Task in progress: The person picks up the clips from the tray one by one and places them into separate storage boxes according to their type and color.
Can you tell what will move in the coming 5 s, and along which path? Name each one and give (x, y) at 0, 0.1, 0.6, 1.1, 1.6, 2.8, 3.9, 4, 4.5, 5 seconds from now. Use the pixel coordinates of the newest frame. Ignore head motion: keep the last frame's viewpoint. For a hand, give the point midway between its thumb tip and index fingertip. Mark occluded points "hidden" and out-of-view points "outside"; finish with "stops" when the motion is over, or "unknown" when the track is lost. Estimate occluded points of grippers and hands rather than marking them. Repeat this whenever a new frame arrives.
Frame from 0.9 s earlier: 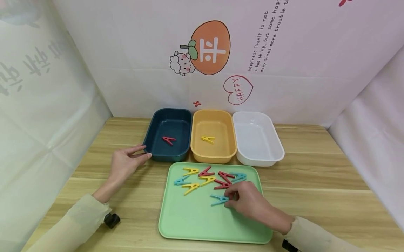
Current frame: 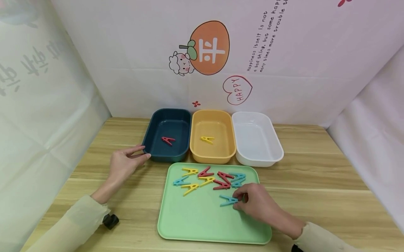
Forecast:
light blue clothespin: (230, 201) (230, 201) (230, 201) (232, 200) (235, 193) (253, 144) (256, 122) (255, 122) (250, 125) (249, 128)
right hand: (236, 204) (236, 204) (236, 204) (237, 202) (241, 194) (260, 146) (261, 124) (261, 124) (258, 126) (257, 129)

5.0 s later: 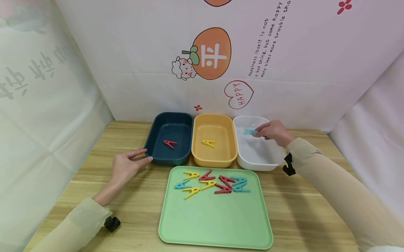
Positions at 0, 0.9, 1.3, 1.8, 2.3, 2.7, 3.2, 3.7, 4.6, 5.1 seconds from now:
light blue clothespin: (250, 132) (248, 141) stops
right hand: (258, 133) (256, 133) (250, 144) (248, 166) (250, 183) (251, 188) (251, 191) (250, 193) stops

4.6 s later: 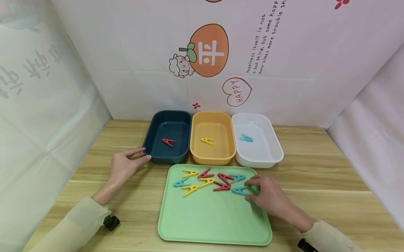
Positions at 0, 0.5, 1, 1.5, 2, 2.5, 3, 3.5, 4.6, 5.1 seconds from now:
light blue clothespin: (239, 191) (241, 191) (241, 193) (242, 191) (240, 188) (244, 176) (251, 157) (254, 143) (258, 130) (253, 131)
right hand: (249, 192) (250, 193) (250, 195) (251, 191) (251, 187) (256, 175) (262, 157) (265, 142) (267, 130) (262, 131)

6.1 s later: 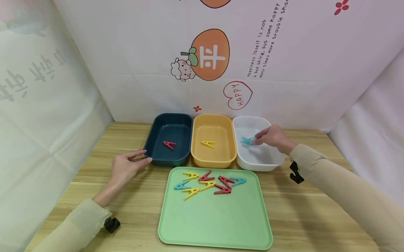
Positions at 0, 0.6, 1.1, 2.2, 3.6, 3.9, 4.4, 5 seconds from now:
red clothespin: (223, 190) (223, 190) (223, 190) (223, 190) (222, 190) (225, 193) (227, 195) (234, 198)
right hand: (258, 140) (257, 140) (258, 160) (246, 190) (230, 191) (233, 195) (236, 197) (242, 201)

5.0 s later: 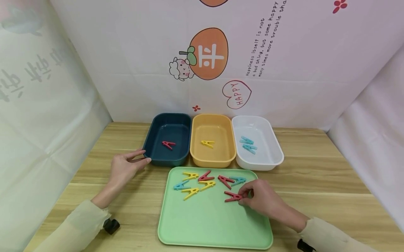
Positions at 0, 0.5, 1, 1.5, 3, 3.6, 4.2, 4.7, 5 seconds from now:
red clothespin: (234, 197) (235, 197) (235, 198) (234, 194) (222, 168) (212, 154) (198, 145) (186, 137) (182, 134)
right hand: (242, 201) (241, 200) (241, 201) (240, 196) (230, 169) (220, 155) (204, 146) (193, 138) (189, 135)

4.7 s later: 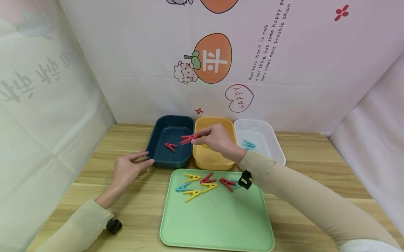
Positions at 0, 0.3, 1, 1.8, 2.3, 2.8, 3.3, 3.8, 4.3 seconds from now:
red clothespin: (189, 139) (185, 136) (177, 131) (172, 134) (174, 142) stops
right hand: (196, 140) (192, 137) (183, 131) (178, 134) (177, 133) (191, 141) (205, 160) (224, 174) (236, 186)

